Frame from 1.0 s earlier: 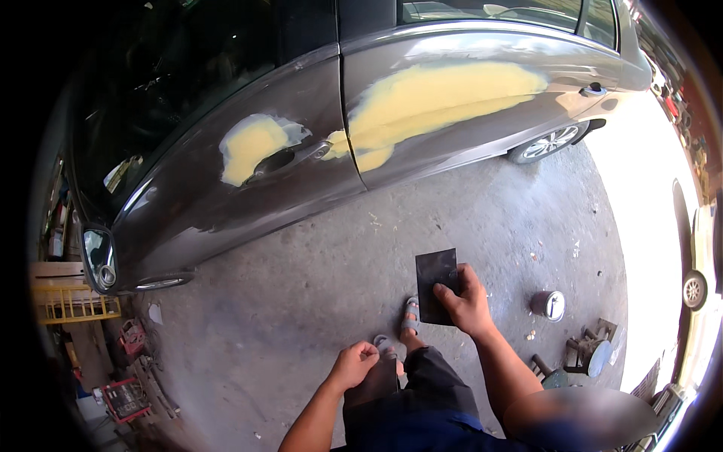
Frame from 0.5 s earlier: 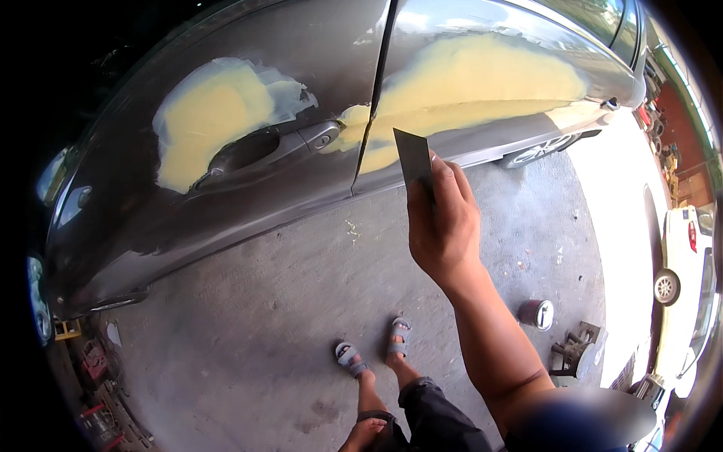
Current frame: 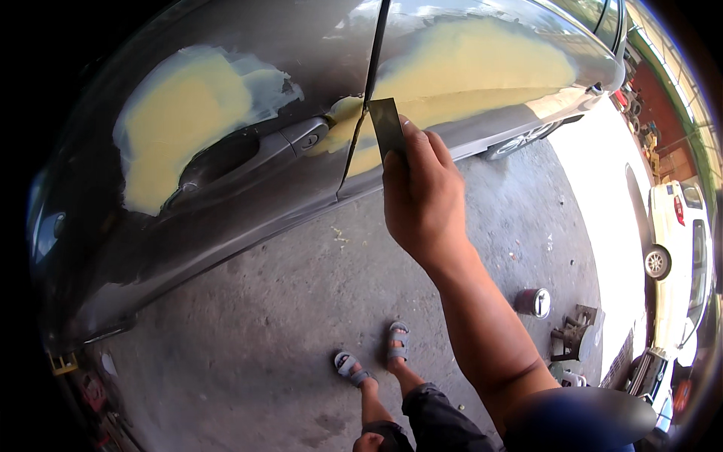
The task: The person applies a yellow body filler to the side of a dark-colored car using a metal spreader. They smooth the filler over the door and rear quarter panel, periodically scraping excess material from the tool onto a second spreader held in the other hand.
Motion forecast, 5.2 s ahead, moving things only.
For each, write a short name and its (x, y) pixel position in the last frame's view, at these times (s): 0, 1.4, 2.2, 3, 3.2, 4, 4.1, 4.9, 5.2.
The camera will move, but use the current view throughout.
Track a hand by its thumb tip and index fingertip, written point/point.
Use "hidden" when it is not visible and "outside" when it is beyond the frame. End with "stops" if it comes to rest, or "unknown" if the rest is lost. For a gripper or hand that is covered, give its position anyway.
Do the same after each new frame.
shiny metal spreader: (387, 130) (379, 136) (363, 177) (406, 375) (417, 389) (502, 431) (523, 425) (640, 369) (614, 379)
dark metal spreader: hidden hidden hidden (370, 425) (372, 434) (436, 445) (465, 432) (600, 379) (648, 358)
left hand: (380, 437)/(379, 438) (373, 440)/(371, 440) (372, 439)/(371, 439) (368, 401)/(372, 397) (374, 409)/(378, 397) (455, 409)/(450, 418) (482, 397)/(478, 403) (607, 373)/(604, 358) (654, 352)/(655, 334)
right hand: (399, 158)/(394, 113) (391, 159)/(387, 130) (377, 200)/(367, 172) (411, 380)/(419, 350) (423, 391)/(431, 356) (512, 440)/(509, 392) (535, 430)/(529, 389) (630, 380)/(650, 359) (607, 390)/(619, 374)

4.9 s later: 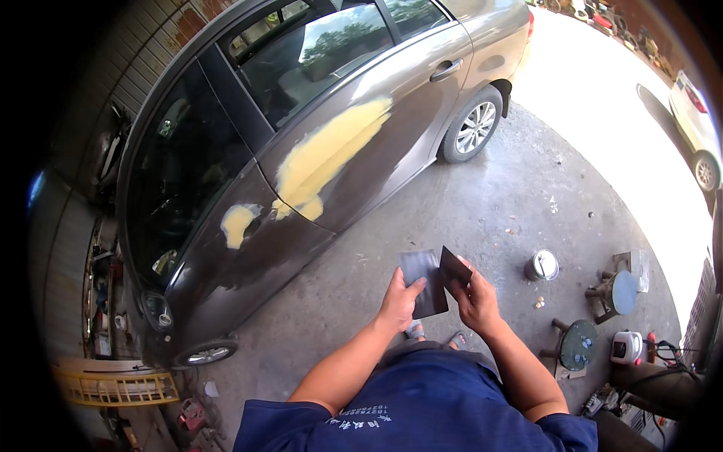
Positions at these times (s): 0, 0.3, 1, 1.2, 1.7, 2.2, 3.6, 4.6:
shiny metal spreader: (454, 269) (453, 287) (481, 287) (480, 272) (445, 292) (464, 274) (430, 273) (416, 268)
dark metal spreader: (424, 284) (417, 251) (421, 261) (431, 273) (426, 261) (422, 277) (394, 239) (349, 218)
left hand: (424, 277)/(421, 267) (417, 245)/(412, 232) (424, 259)/(424, 237) (431, 271)/(431, 255) (424, 266)/(435, 245) (421, 276)/(430, 255) (396, 230)/(382, 211) (331, 205)/(362, 197)
right hand: (456, 283)/(459, 257) (459, 301)/(450, 280) (483, 278)/(479, 277) (485, 264)/(493, 261) (448, 285)/(456, 256) (468, 264)/(467, 247) (434, 263)/(429, 248) (418, 255)/(427, 262)

